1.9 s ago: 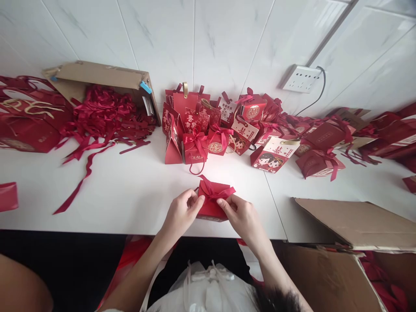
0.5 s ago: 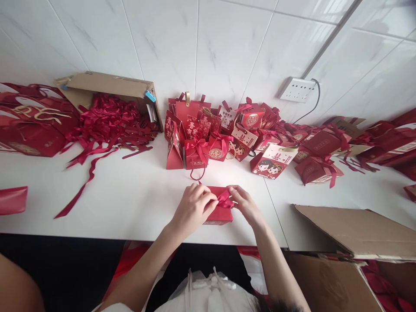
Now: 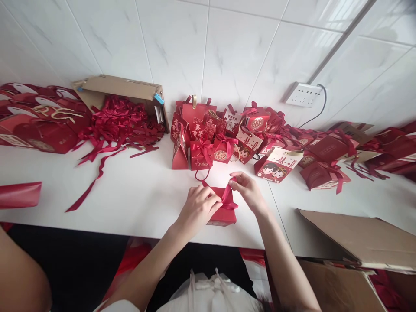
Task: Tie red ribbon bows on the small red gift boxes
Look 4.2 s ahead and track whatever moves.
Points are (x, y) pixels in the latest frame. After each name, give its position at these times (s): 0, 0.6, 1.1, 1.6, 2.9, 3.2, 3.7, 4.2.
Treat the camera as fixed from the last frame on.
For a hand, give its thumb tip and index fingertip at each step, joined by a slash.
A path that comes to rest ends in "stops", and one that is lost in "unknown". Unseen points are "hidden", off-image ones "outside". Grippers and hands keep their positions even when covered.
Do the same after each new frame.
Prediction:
right hand: (229, 181)/(230, 177) (205, 185)/(208, 189) (209, 174)/(212, 178) (223, 213)/(223, 209) (224, 206)/(231, 207) (224, 210)/(224, 212) (227, 210)/(224, 210) (227, 205)/(228, 204)

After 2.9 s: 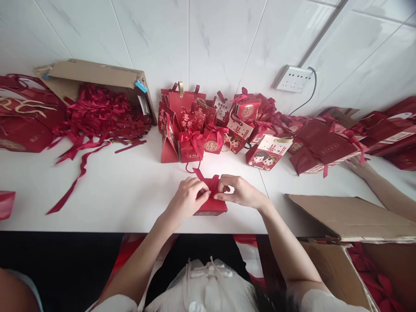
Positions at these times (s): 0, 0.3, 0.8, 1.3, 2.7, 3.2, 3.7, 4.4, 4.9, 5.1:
left hand: (206, 191)/(206, 196) (207, 191)/(206, 196) (205, 191)/(208, 195) (206, 191)/(210, 192) (206, 191)/(212, 194) (207, 191)/(211, 194) (206, 191)/(210, 193) (207, 191)/(211, 194) (208, 191)/(212, 192) (199, 191)/(195, 183)
right hand: (213, 197)/(221, 198) (214, 201)/(214, 203) (216, 201)/(214, 201) (216, 196)/(218, 195) (217, 199)/(210, 201) (220, 199)/(220, 200) (219, 195)/(221, 203) (223, 197)/(224, 206) (214, 194)/(226, 209) (219, 191)/(228, 207)

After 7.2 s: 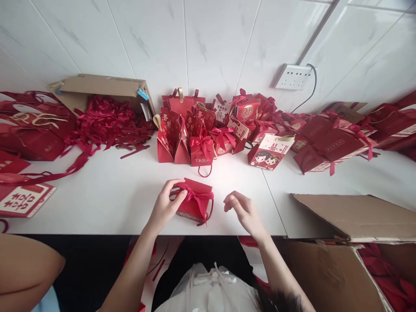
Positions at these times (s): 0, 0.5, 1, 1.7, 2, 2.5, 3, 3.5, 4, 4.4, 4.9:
small red gift box with ribbon bow: (194, 202) (203, 204) (206, 201) stops
left hand: (186, 190)/(185, 183) (196, 211)/(190, 187) (204, 199)/(208, 199) (204, 200)/(205, 200) (204, 199)/(205, 200) (206, 198)/(207, 199) (206, 199)/(207, 199) (206, 198)/(207, 199) (201, 191)/(200, 180) (197, 188)/(189, 200) (193, 193)/(189, 205)
right hand: (229, 193)/(227, 206) (201, 222)/(204, 197) (203, 219)/(197, 217) (205, 221)/(201, 223) (215, 229)/(213, 221) (220, 207)/(227, 225) (224, 209)/(227, 224) (227, 213)/(233, 227) (220, 191)/(226, 200) (220, 187)/(228, 201) (222, 188)/(227, 201)

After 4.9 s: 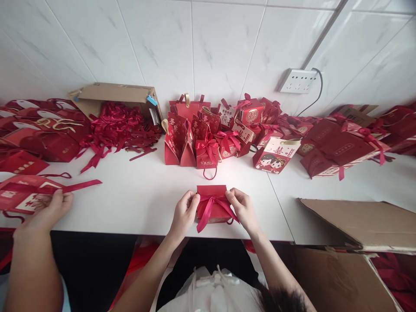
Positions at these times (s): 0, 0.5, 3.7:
right hand: (227, 190)/(232, 203) (228, 191)/(233, 204) outside

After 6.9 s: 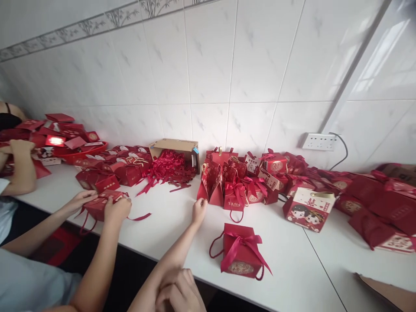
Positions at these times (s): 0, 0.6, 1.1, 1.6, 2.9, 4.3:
left hand: (185, 197)/(184, 194) (209, 196)/(208, 197) (206, 197)/(208, 203) (218, 230)/(212, 245) (230, 232)/(222, 242) (283, 274)/(291, 272)

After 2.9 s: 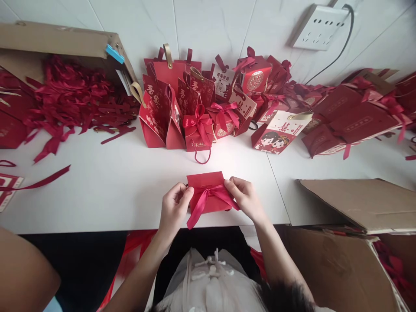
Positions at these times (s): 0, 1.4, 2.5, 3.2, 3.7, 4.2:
left hand: (192, 188)/(182, 202) (256, 235)/(265, 233) outside (376, 307)/(365, 309) outside outside
right hand: (224, 179)/(233, 195) (255, 132)/(254, 147) (230, 132)/(231, 131) (221, 139)/(224, 137) unknown

